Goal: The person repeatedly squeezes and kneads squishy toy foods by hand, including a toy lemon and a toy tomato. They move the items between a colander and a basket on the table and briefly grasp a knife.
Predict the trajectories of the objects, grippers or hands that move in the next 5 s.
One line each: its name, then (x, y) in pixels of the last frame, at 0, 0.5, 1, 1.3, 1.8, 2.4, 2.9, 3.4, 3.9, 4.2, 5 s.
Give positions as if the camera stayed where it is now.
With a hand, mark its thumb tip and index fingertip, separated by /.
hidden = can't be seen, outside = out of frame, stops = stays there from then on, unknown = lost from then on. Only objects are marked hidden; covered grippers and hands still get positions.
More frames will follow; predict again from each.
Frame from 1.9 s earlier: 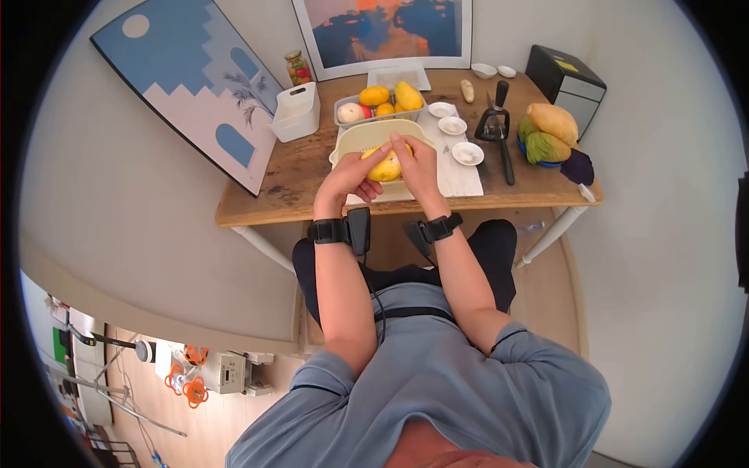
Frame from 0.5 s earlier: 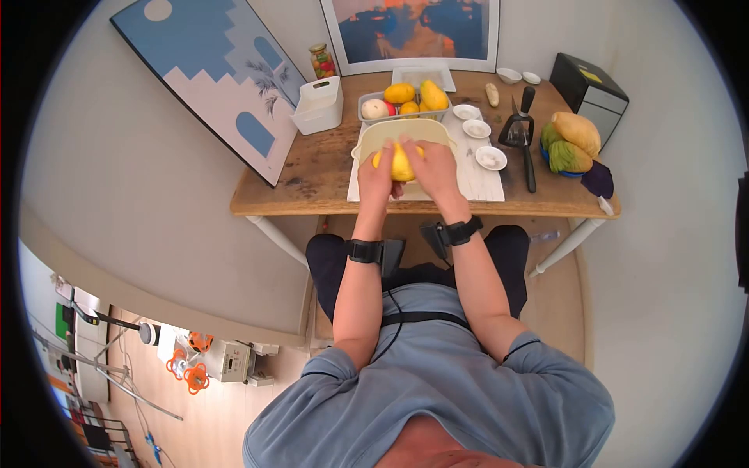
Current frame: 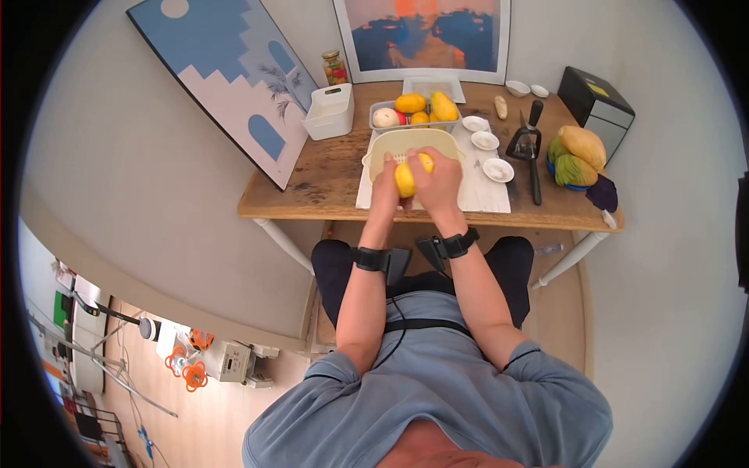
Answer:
yellow squishy toy lemon: (412, 174) (420, 173) (413, 174) (400, 169) (401, 166) (408, 160) (400, 158) (399, 154) (402, 155) (397, 155) (407, 163)
left hand: (388, 157)/(410, 173) (407, 155)/(419, 159) (386, 154)/(411, 171) (361, 155)/(394, 162) (388, 148)/(407, 144) (380, 150)/(397, 157) (375, 142)/(408, 139) (362, 144)/(394, 141) (377, 144)/(406, 143) (355, 147)/(398, 141) (388, 144)/(413, 144)
right hand: (409, 154)/(413, 157) (416, 149)/(416, 141) (424, 150)/(410, 136) (397, 162)/(391, 142) (404, 150)/(402, 135) (427, 142)/(412, 129) (413, 146)/(410, 128) (421, 148)/(403, 127) (400, 155)/(405, 130) (415, 148)/(410, 127) (419, 143)/(415, 134)

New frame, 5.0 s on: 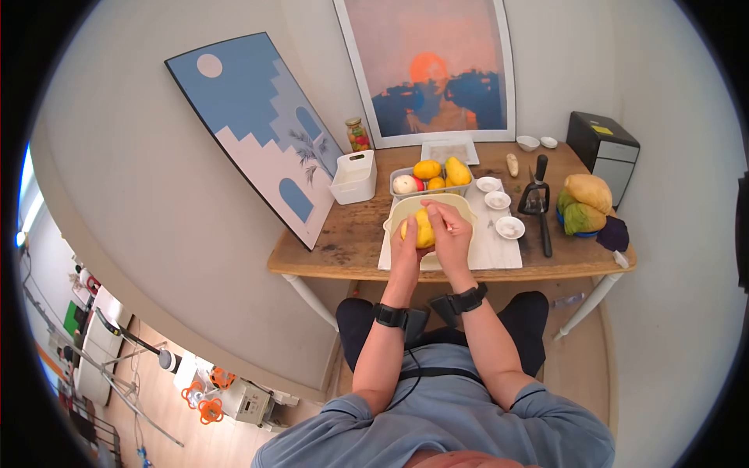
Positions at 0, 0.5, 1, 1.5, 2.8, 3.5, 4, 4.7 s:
yellow squishy toy lemon: (420, 228) (408, 225) (423, 223) (416, 218) (419, 211) (414, 212) (419, 208) (415, 216)
left hand: (403, 212)/(425, 211) (374, 217)/(410, 220) (399, 213)/(422, 210) (380, 214)/(410, 206) (394, 215)/(394, 197) (390, 217)/(415, 211) (396, 216)/(404, 208) (398, 219)/(389, 205)
right hand: (429, 210)/(426, 202) (429, 218)/(416, 200) (412, 234)/(419, 192) (413, 233)/(425, 190) (426, 217)/(432, 191) (423, 222)/(430, 187) (429, 220)/(441, 185) (421, 218)/(424, 198)

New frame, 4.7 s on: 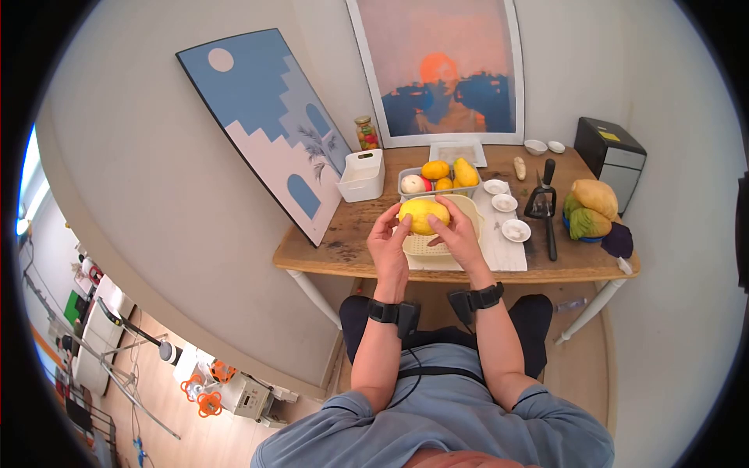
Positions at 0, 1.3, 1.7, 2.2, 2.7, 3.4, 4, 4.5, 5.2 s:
left hand: (406, 217)/(398, 203) (423, 223)/(405, 195) (420, 224)/(403, 194) (412, 216)/(405, 201) (431, 241)/(418, 207) (407, 217)/(407, 209) (414, 218)/(410, 198) (407, 214)/(408, 205) (410, 214)/(421, 212)
right hand: (429, 217)/(433, 197) (444, 204)/(440, 191) (441, 208)/(440, 192) (434, 231)/(433, 196) (435, 209)/(435, 197) (421, 232)/(421, 206) (434, 215)/(435, 199) (429, 215)/(428, 202) (427, 227)/(430, 205)

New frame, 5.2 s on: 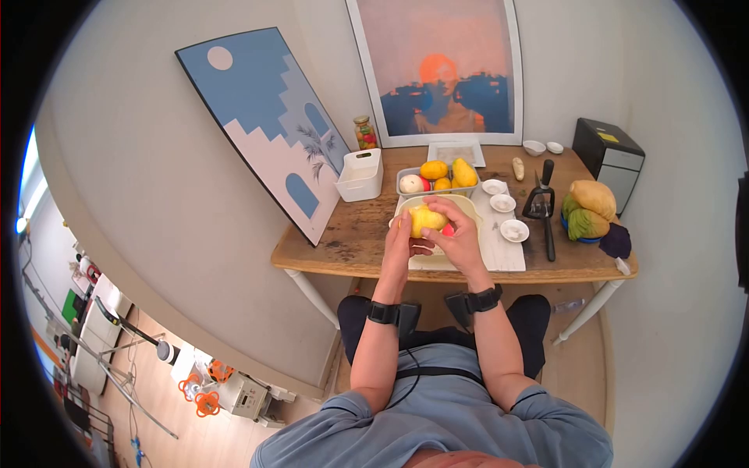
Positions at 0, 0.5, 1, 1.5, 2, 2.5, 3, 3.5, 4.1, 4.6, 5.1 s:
yellow squishy toy lemon: (426, 220) (426, 209) (441, 217) (421, 229) (425, 224) (418, 227) (396, 233) (412, 227) (418, 220) (425, 221) (418, 231)
left hand: (409, 214)/(420, 212) (426, 223)/(409, 193) (429, 234)/(426, 207) (399, 213)/(423, 210) (401, 213)/(418, 210) (394, 213)/(408, 211) (381, 217)/(384, 209) (398, 219)/(397, 201) (393, 213)/(414, 209) (417, 226)/(413, 205) (400, 214)/(414, 207)
right hand: (426, 226)/(429, 204) (436, 208)/(433, 197) (440, 206)/(442, 193) (417, 240)/(416, 212) (428, 213)/(426, 199) (412, 239)/(415, 206) (394, 247)/(395, 213) (410, 231)/(418, 213) (418, 235)/(421, 199) (423, 215)/(436, 198) (414, 246)/(409, 217)

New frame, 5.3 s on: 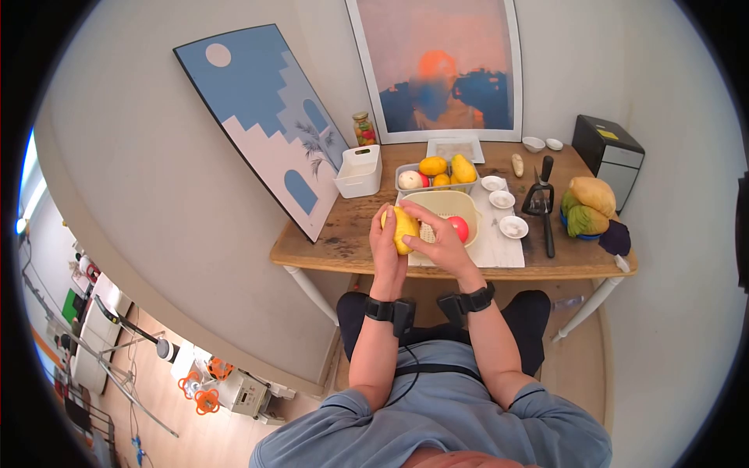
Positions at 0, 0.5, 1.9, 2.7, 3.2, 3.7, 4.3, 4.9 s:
yellow squishy toy lemon: (400, 229) (395, 229) (416, 213) (410, 218) (424, 218) (418, 220) stops
left hand: (388, 210)/(394, 202) (368, 216)/(387, 210) (429, 229)/(403, 189) (416, 241)/(401, 192) (422, 219)/(413, 192) (412, 213)/(408, 195) stops
right hand: (405, 244)/(399, 214) (391, 253)/(405, 205) (428, 227)/(426, 189) (419, 224)/(420, 195) (428, 221)/(434, 194) (423, 220)/(429, 195) (425, 224)/(429, 194) (422, 228)/(427, 197)

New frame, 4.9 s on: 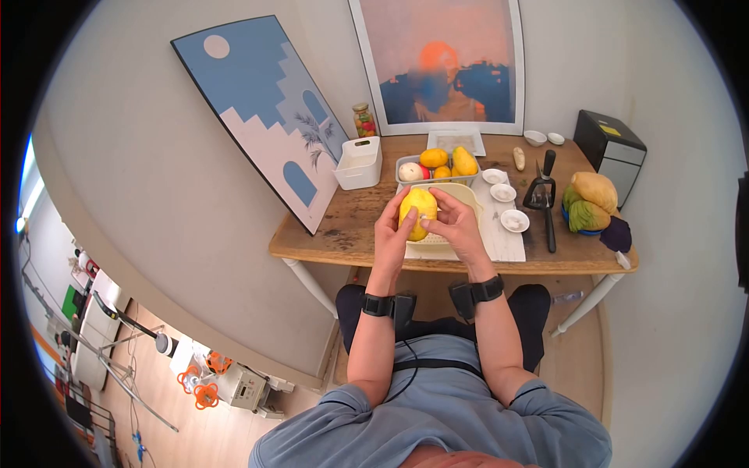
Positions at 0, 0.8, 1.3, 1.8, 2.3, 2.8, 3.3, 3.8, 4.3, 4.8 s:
yellow squishy toy lemon: (418, 214) (424, 217) (445, 227) (444, 166) (436, 170) stops
red squishy toy tomato: (460, 222) (460, 222) (460, 222) (460, 222) (457, 224) (416, 202) (406, 213) (416, 212) (424, 206) (417, 207)
left hand: (415, 210)/(408, 187) (425, 211)/(417, 199) (424, 221)/(419, 219) (407, 219)/(411, 231) (388, 211)/(395, 221) (406, 203)/(406, 194) (398, 203)/(398, 193) (382, 204)/(398, 195) (434, 224)/(407, 180) (420, 224)/(401, 185)
right hand: (424, 221)/(429, 189) (430, 209)/(438, 195) (442, 206)/(442, 222) (459, 153)/(458, 164) (440, 226)/(451, 207) (416, 177)/(404, 185) (409, 205)/(416, 194) (417, 216)/(416, 189) (448, 193)/(430, 188) (405, 211)/(423, 184)

